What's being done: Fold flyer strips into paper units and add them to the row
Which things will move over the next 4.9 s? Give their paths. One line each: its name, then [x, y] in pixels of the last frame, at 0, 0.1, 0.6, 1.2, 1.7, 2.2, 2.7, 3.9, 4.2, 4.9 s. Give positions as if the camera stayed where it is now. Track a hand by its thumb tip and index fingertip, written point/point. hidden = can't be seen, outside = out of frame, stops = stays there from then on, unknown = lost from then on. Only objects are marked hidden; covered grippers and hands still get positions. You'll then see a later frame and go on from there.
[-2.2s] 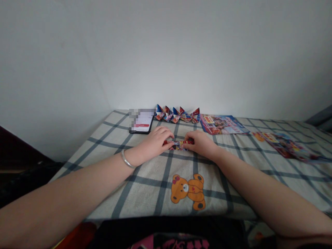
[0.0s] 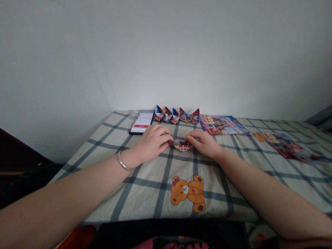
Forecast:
colorful folded paper boat: [181, 145] [180, 146] [176, 144] [176, 144] [177, 146] [177, 141] [170, 130] [170, 124] stops
left hand: [169, 144]/[173, 142] [169, 145]/[172, 143] [168, 145]/[173, 147] [170, 146]/[171, 146] [171, 147]/[172, 148] [169, 144]/[171, 143] [163, 133]/[160, 136] [164, 137]/[169, 133] [164, 138]/[169, 131] [169, 147]/[174, 143]
right hand: [187, 138]/[186, 145] [186, 140]/[184, 145] [184, 146]/[179, 147] [182, 147]/[177, 148] [184, 147]/[179, 149] [187, 142]/[178, 141] [188, 137]/[180, 129] [186, 140]/[179, 132] [186, 141]/[179, 133] [204, 131]/[207, 120]

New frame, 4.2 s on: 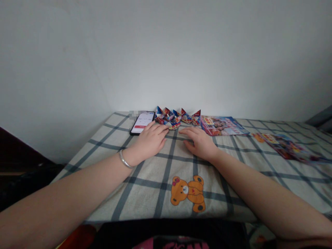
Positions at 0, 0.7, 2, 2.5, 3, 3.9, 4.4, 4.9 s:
colorful flyer with white back: [223, 126] [223, 126] [225, 128] [217, 137] [217, 137] [194, 140] [183, 145] [183, 147]
left hand: [164, 139]/[170, 132] [169, 147]/[175, 144] [169, 146]/[173, 142] [168, 145]/[172, 140] [167, 145]/[172, 142] [168, 144]/[175, 140] [172, 149]/[177, 144] [174, 157]/[178, 149]
right hand: [186, 141]/[179, 133] [204, 132]/[207, 121] [219, 135]/[218, 136] [196, 146]/[198, 151] [204, 155]/[193, 136] [188, 158]/[181, 159] [192, 164]/[185, 165] [191, 163]/[184, 160]

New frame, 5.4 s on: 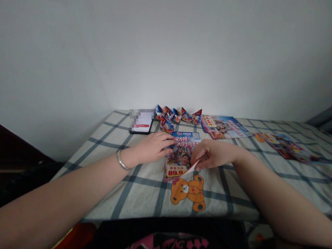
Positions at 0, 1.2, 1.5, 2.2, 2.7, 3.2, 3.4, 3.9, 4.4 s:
colorful flyer with white back: [183, 154] [184, 146] [184, 146] [184, 150] [183, 150] [182, 151] [181, 151] [181, 148] [180, 148]
left hand: [173, 150]/[176, 144] [173, 150]/[179, 143] [172, 150]/[177, 142] [170, 149]/[176, 140] [169, 146]/[173, 132] [167, 142]/[169, 138] [166, 142]/[168, 139] [164, 139]/[168, 138] [164, 138]/[165, 139]
right hand: [195, 170]/[193, 172] [187, 144]/[189, 141] [187, 142]/[190, 139] [186, 144]/[186, 141] [187, 143]/[186, 139] [187, 144]/[187, 139] [191, 143]/[190, 140] [194, 141]/[193, 141] [194, 140]/[193, 141]

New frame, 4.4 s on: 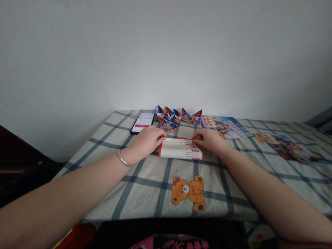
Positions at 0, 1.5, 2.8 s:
left hand: [165, 139]/[165, 140] [166, 135]/[166, 135] [175, 152]/[168, 140]
right hand: [194, 141]/[194, 141] [192, 137]/[187, 137] [179, 154]/[188, 141]

